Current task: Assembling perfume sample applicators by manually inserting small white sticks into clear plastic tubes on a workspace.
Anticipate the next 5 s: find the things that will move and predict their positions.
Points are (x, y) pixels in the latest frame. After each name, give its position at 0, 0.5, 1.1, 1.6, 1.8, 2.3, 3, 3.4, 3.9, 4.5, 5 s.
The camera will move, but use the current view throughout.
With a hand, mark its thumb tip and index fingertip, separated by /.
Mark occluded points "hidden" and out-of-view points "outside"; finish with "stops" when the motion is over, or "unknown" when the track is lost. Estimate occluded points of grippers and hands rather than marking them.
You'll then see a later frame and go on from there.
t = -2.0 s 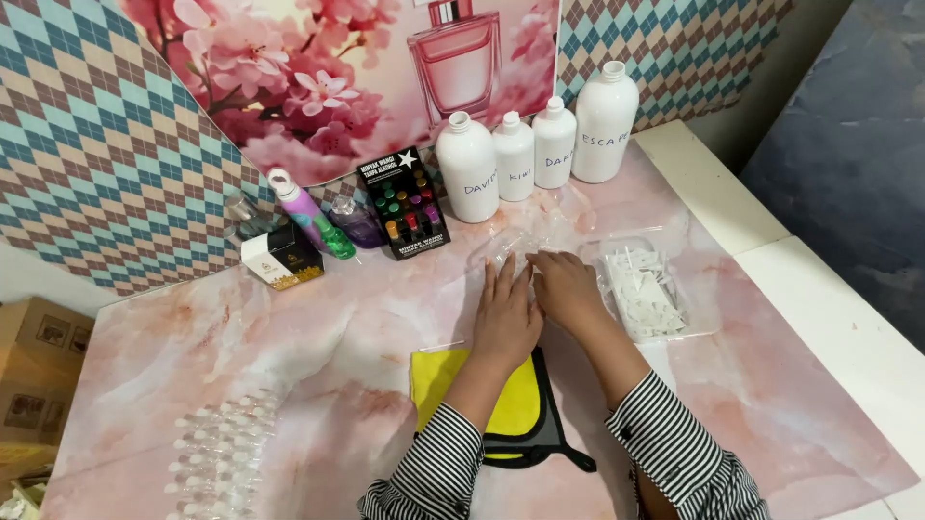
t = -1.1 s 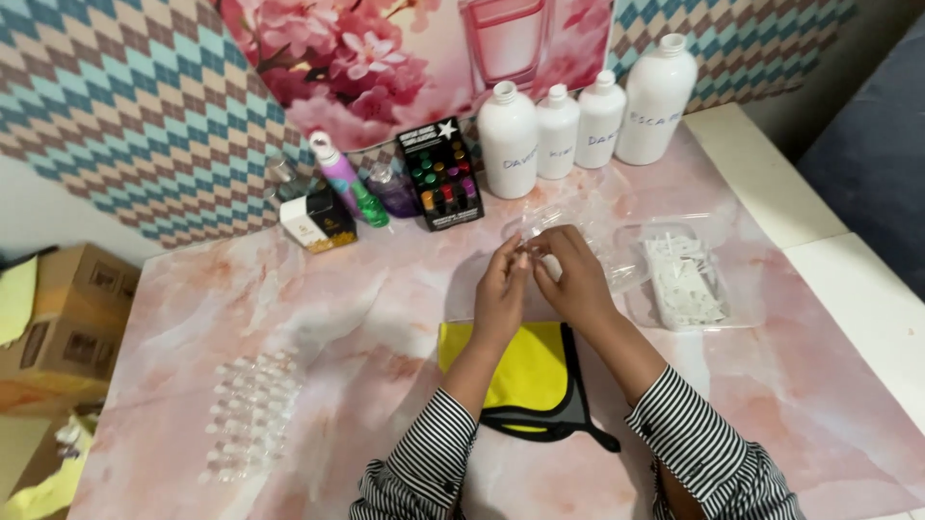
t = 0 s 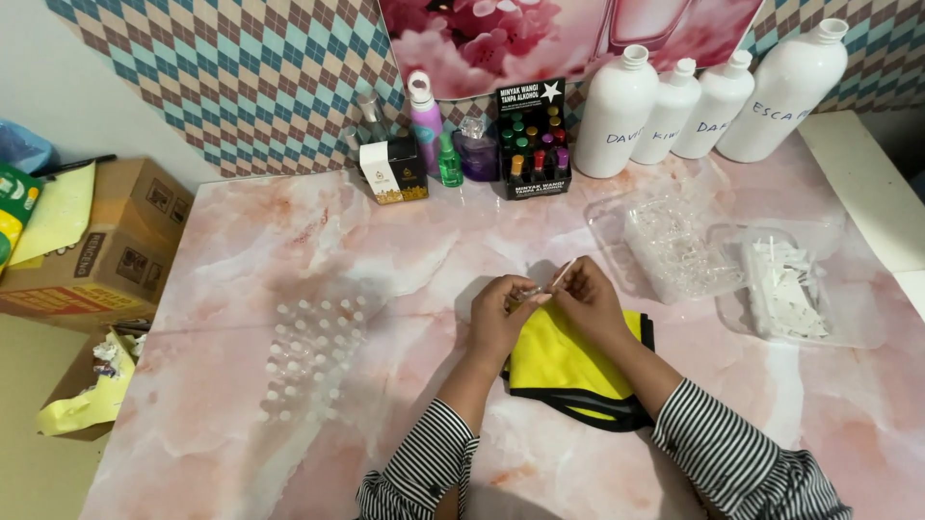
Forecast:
left hand: (547, 296)/(535, 287) (542, 295)/(534, 285) (544, 293)/(533, 285) (545, 295)/(536, 284) (543, 295)/(536, 283) (542, 292)/(534, 280) (547, 296)/(536, 282) (549, 297)/(538, 282) (546, 298)/(537, 283) (545, 292)/(541, 282) (531, 282)/(539, 285)
right hand: (552, 292)/(565, 282) (574, 269)/(584, 252) (563, 282)/(571, 274) (557, 285)/(567, 278) (561, 286)/(570, 278) (579, 269)/(590, 263) (561, 279)/(574, 278) (564, 276)/(578, 281) (566, 273)/(581, 278) (574, 270)/(586, 275) (562, 278)/(575, 276)

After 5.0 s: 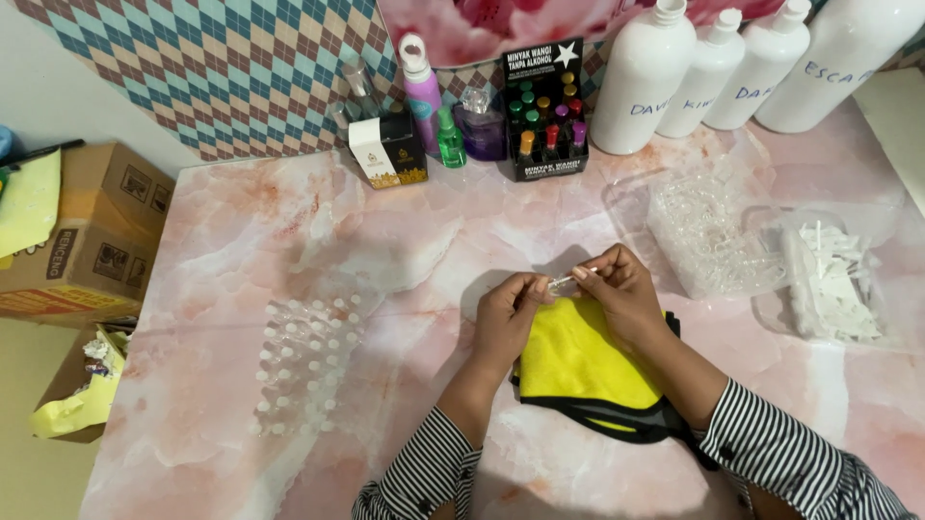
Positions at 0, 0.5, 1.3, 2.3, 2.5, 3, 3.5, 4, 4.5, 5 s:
left hand: (541, 279)/(550, 281) (556, 290)/(550, 276) (557, 288)/(551, 276) (557, 288)/(552, 276) (556, 290)/(552, 277) (564, 296)/(557, 282) (559, 294)/(551, 278) (559, 287)/(555, 281) (548, 284)/(548, 281) (546, 285)/(547, 273)
right hand: (576, 270)/(590, 268) (583, 267)/(593, 259) (593, 256)/(601, 259) (583, 265)/(595, 271) (593, 257)/(605, 261) (582, 266)/(599, 273) (580, 269)/(595, 274) (600, 252)/(614, 261) (581, 269)/(594, 275) (599, 254)/(610, 264)

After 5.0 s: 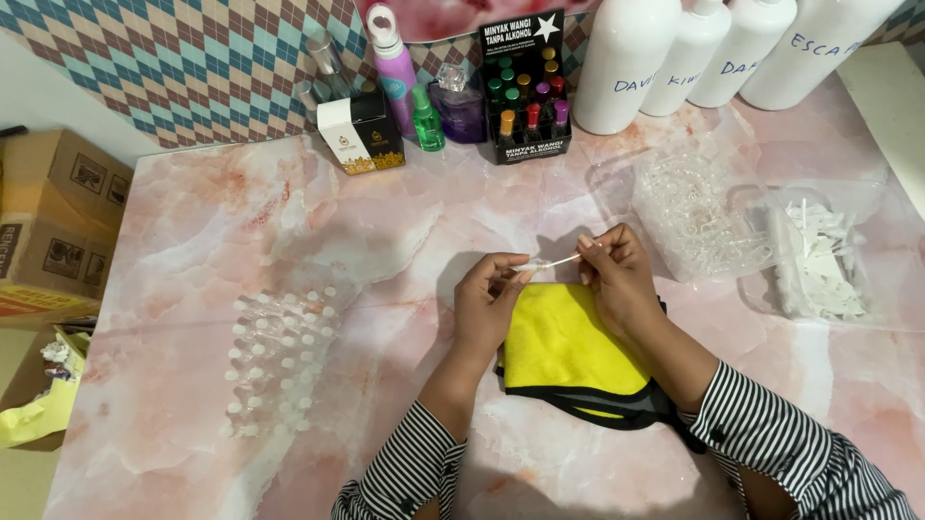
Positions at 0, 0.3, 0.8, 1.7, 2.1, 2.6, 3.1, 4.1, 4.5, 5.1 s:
left hand: (529, 272)/(529, 259) (538, 274)/(541, 272) (532, 270)/(532, 263) (533, 271)/(538, 272) (527, 266)/(530, 261) (518, 261)/(523, 254) (514, 260)/(521, 267) (533, 274)/(532, 263) (525, 266)/(532, 275) (539, 279)/(531, 264)
right hand: (583, 238)/(594, 248) (574, 244)/(590, 252) (570, 248)/(582, 254) (564, 252)/(581, 258) (566, 251)/(579, 257) (575, 243)/(589, 251) (568, 251)/(584, 257) (581, 243)/(597, 241) (562, 261)/(584, 259) (569, 251)/(586, 255)

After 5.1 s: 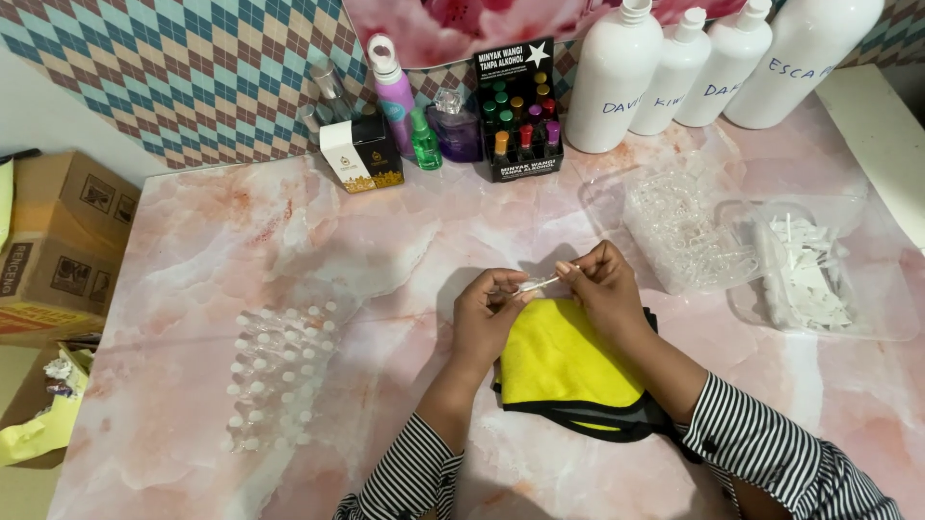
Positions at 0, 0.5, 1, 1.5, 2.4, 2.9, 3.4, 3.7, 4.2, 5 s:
left hand: (534, 291)/(526, 277) (527, 282)/(533, 282) (525, 284)/(527, 275) (542, 297)/(535, 280) (523, 282)/(525, 270) (533, 288)/(533, 278) (517, 278)/(522, 272) (509, 275)/(519, 276) (510, 274)/(517, 273) (532, 288)/(527, 271)

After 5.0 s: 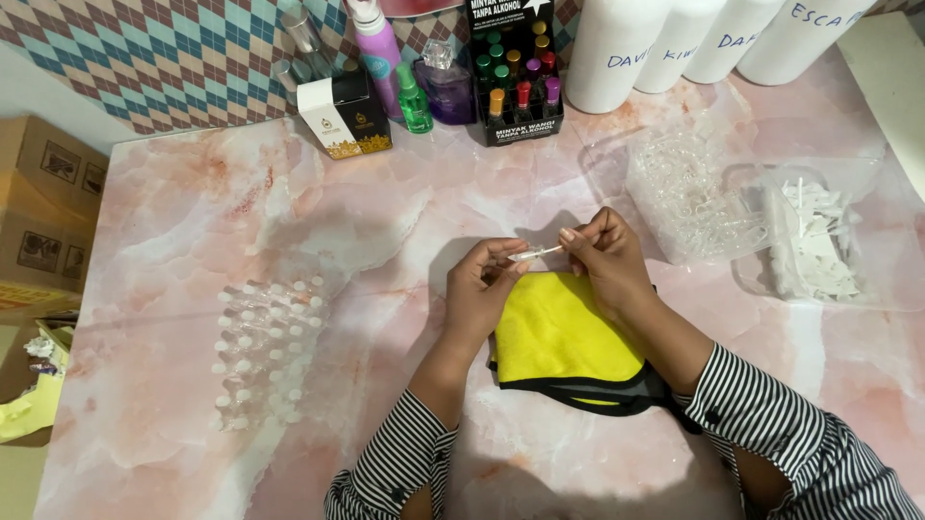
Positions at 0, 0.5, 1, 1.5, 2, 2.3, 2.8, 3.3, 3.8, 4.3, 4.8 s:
small clear plastic vial: (525, 254) (518, 253) (526, 259) (509, 247) (528, 255) (518, 256) (525, 259) (530, 246) (536, 264) (746, 296) hidden
thin white stick: (546, 250) (554, 246) (545, 250) (544, 247) (545, 252) (546, 248) (541, 255) (546, 247) (545, 260) (548, 274) (548, 274)
left hand: (529, 260)/(523, 243) (505, 246)/(509, 240) (537, 267)/(526, 255) (516, 251)/(505, 234) (530, 260)/(520, 251) (529, 260)/(519, 248) (533, 265)/(525, 249) (524, 255)/(523, 238) (536, 271)/(537, 253) (733, 301)/(755, 281) (812, 321)/(819, 305)
right hand: (564, 231)/(583, 238) (568, 227)/(587, 234) (559, 234)/(580, 242) (560, 231)/(580, 238) (555, 236)/(579, 243) (562, 229)/(582, 238) (556, 236)/(578, 243) (542, 248)/(564, 239) (536, 266)/(542, 253) (769, 213)/(789, 196) (782, 270)/(767, 245)

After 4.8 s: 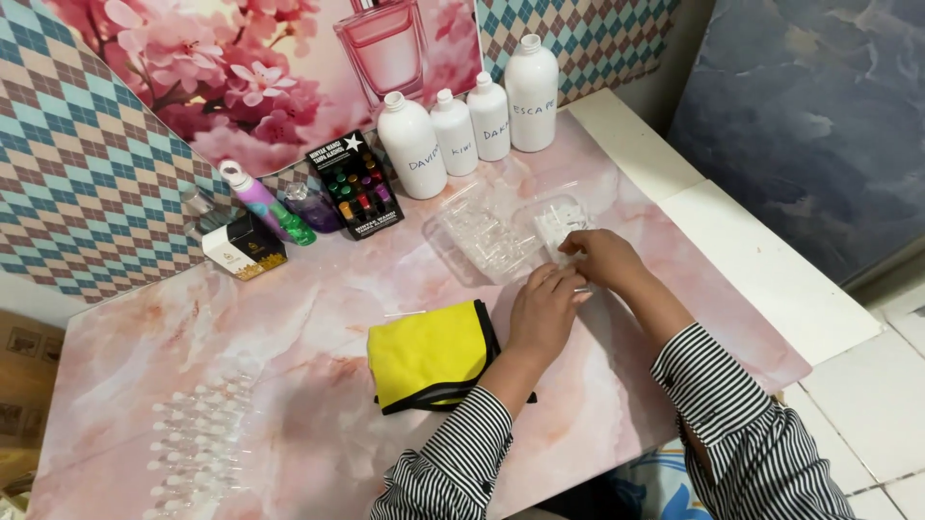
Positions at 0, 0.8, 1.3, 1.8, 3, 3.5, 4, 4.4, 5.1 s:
small clear plastic vial: hidden hidden (518, 269) (385, 304) (371, 311) (376, 312) (375, 311) (353, 316) (251, 422)
small white vial cap: hidden hidden (518, 253) (406, 285) (381, 301) (384, 302) (384, 299) (364, 303) (247, 414)
left hand: (581, 293)/(582, 280) (581, 300)/(575, 291) (534, 288)/(526, 273) (385, 316)/(385, 297) (362, 309)/(371, 306) (365, 310)/(375, 311) (359, 314)/(367, 308) (340, 333)/(338, 311) (236, 432)/(237, 431)
right hand: (580, 267)/(567, 253) (588, 262)/(568, 246) (528, 258)/(513, 242) (402, 285)/(404, 269) (384, 301)/(383, 295) (381, 315)/(389, 300) (380, 312)/(389, 290) (359, 316)/(365, 295) (256, 424)/(243, 409)

